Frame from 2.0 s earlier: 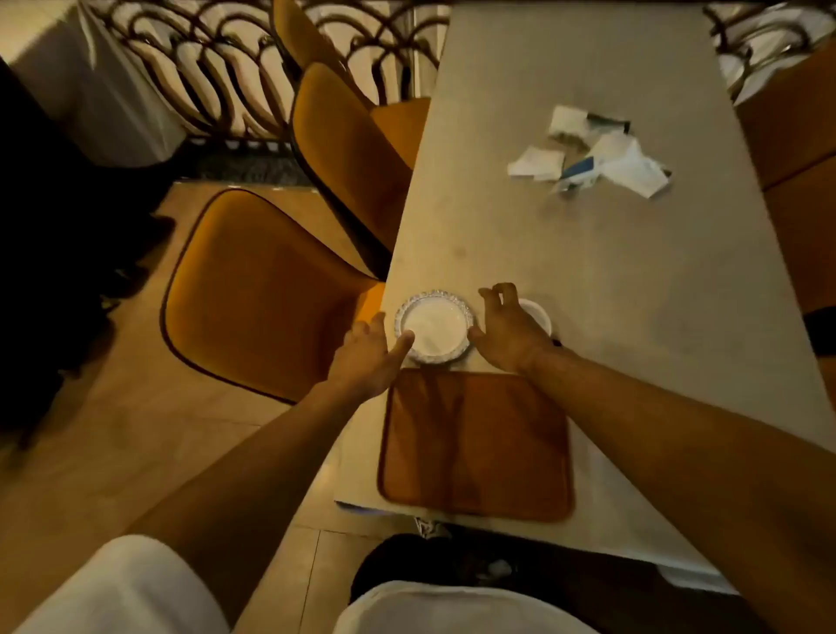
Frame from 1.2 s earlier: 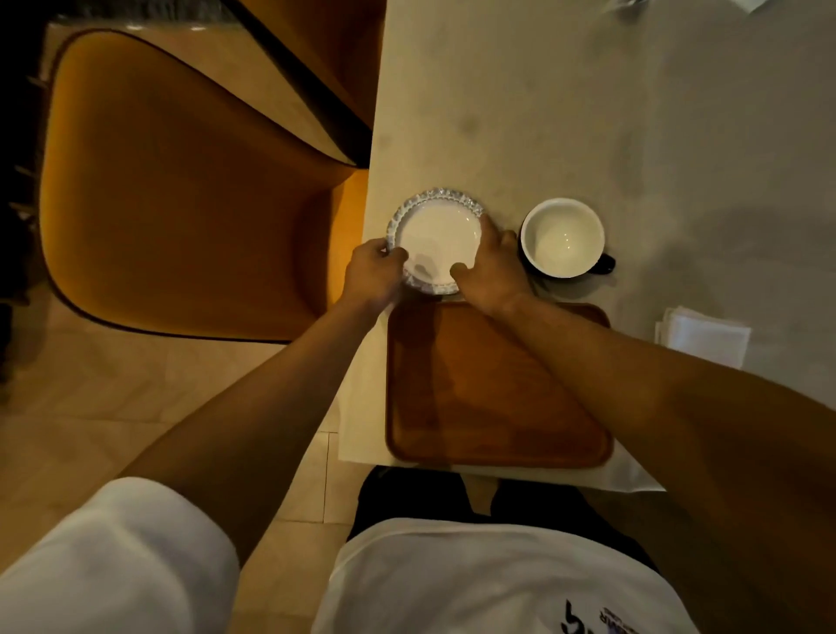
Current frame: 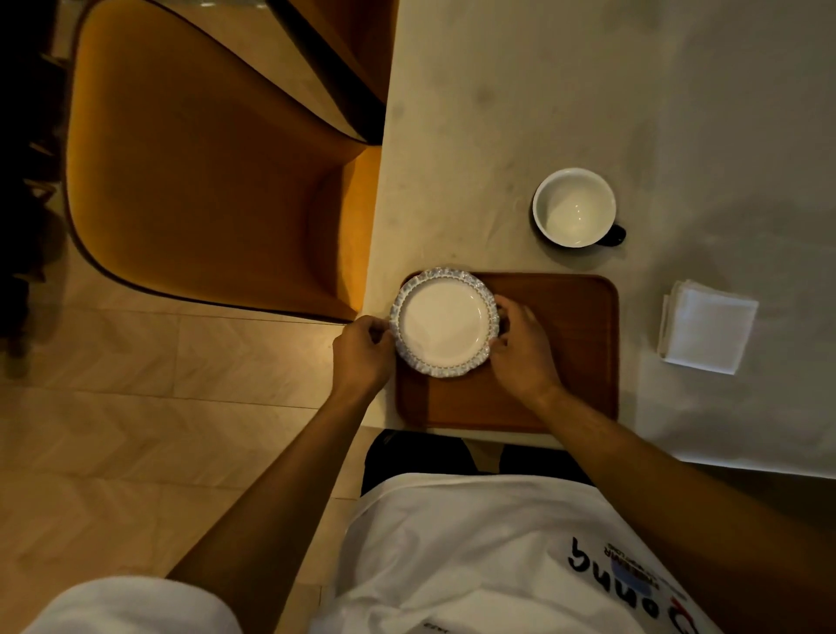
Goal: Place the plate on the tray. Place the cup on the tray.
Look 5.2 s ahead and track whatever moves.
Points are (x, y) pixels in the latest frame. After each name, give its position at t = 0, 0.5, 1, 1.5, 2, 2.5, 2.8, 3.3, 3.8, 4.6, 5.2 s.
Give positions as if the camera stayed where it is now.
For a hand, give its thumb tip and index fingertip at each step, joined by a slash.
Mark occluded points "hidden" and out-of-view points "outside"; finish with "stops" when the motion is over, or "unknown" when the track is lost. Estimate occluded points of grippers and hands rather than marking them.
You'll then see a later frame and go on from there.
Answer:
black cup with white interior: (575, 209) (575, 209) (575, 209) (576, 211) (582, 220) (566, 302) (570, 300) (572, 298) (582, 298) stops
left hand: (389, 330)/(388, 326) (391, 326)/(389, 323) (401, 284)/(391, 275) (557, 144)/(557, 175) (568, 185)/(567, 192) (539, 293)/(539, 282) (540, 289)/(542, 278) (530, 308)/(551, 286) (546, 296)/(558, 285) (558, 258)/(559, 253) (708, 317)/(669, 289)
right hand: (491, 338)/(492, 297) (491, 333)/(492, 293) (531, 300)/(539, 275) (619, 210)/(613, 201) (626, 225)/(613, 198) (612, 296)/(592, 272) (615, 295)/(602, 270) (624, 316)/(626, 290) (635, 313)/(634, 289) (688, 314)/(685, 297) (747, 338)/(756, 334)

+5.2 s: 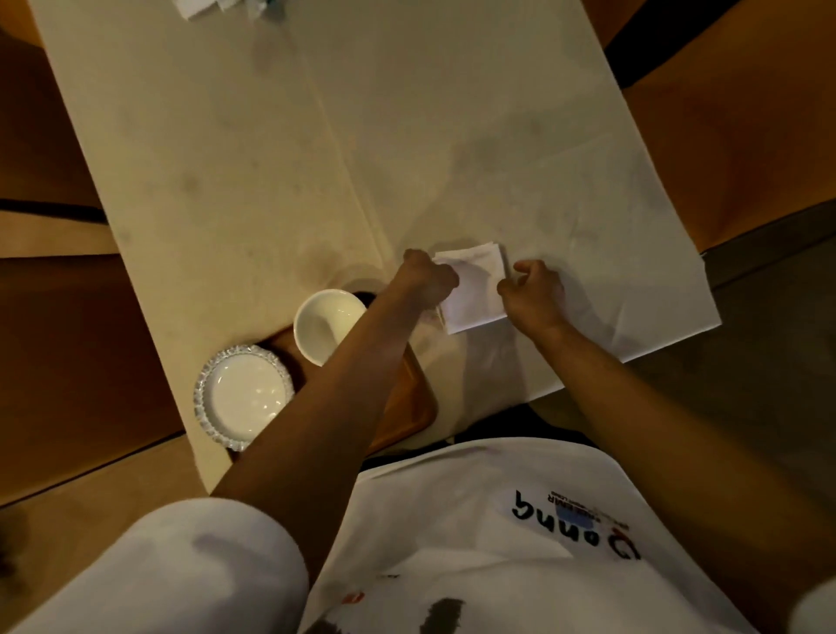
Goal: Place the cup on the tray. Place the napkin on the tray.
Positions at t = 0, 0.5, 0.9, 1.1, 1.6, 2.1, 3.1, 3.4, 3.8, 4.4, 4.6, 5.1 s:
white plate with patterned rim: (243, 396) (243, 396) (243, 396) (243, 396) (243, 396) (243, 396) (243, 396) (228, 408) (229, 418) (241, 470) (240, 480) (224, 481)
folded white napkin: (472, 288) (484, 300) (439, 377) (392, 407) (370, 408) (369, 408) (362, 412) stops
left hand: (450, 285)/(424, 268) (458, 305)/(444, 304) (410, 392)/(402, 378) (362, 421)/(360, 410) (342, 433)/(345, 413) (360, 446)/(344, 393) (223, 449)/(214, 437) (208, 439)/(182, 418) (216, 445)/(193, 412) (235, 486)/(211, 452) (238, 492)/(215, 458) (215, 489)/(200, 460)
right hand: (501, 280)/(519, 267) (502, 283)/(500, 277) (464, 363)/(454, 355) (423, 394)/(413, 375) (407, 395)/(403, 366) (415, 413)/(399, 373) (288, 415)/(279, 383) (267, 398)/(268, 369) (286, 405)/(275, 374) (311, 446)/(302, 411) (314, 455)/(305, 421) (312, 433)/(303, 414)

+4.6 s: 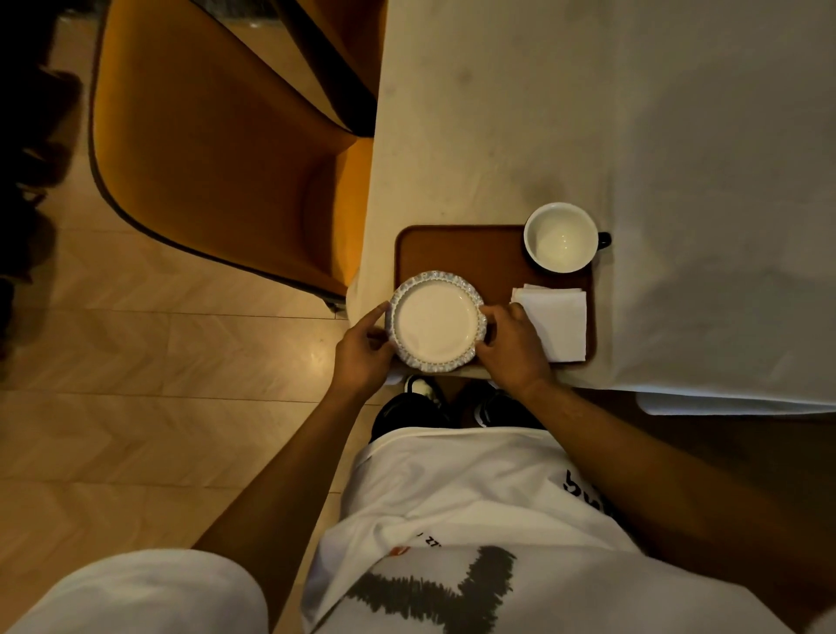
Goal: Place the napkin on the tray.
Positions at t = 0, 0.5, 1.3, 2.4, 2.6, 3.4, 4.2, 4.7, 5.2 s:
black cup with white interior: (562, 238) (562, 238) (560, 239) (498, 239) stops
left hand: (398, 341)/(388, 305) (381, 329)/(375, 299) (529, 250)/(530, 220) (476, 242)/(467, 222) (496, 270)/(479, 260) (526, 356)/(533, 308) (536, 341)/(527, 306) (537, 351)/(527, 311) (535, 349)/(525, 313)
right hand: (477, 344)/(480, 312) (500, 318)/(496, 300) (594, 241)/(577, 225) (534, 237)/(525, 219) (580, 256)/(581, 242) (532, 345)/(571, 302) (551, 353)/(554, 273) (539, 357)/(557, 280) (541, 354)/(553, 294)

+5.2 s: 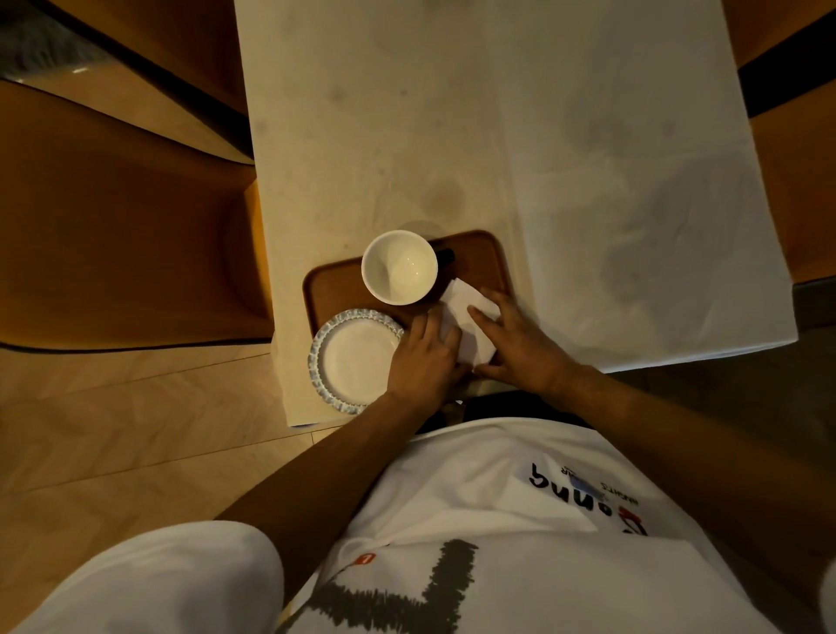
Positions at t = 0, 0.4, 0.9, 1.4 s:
folded white napkin: (468, 322) (468, 324) (452, 330) (447, 325)
left hand: (466, 364)/(451, 329) (462, 367)/(448, 325) (404, 371)/(394, 334) (387, 359)/(353, 321)
right hand: (473, 368)/(473, 304) (468, 363)/(476, 310) (463, 333)/(470, 301) (438, 348)/(443, 302)

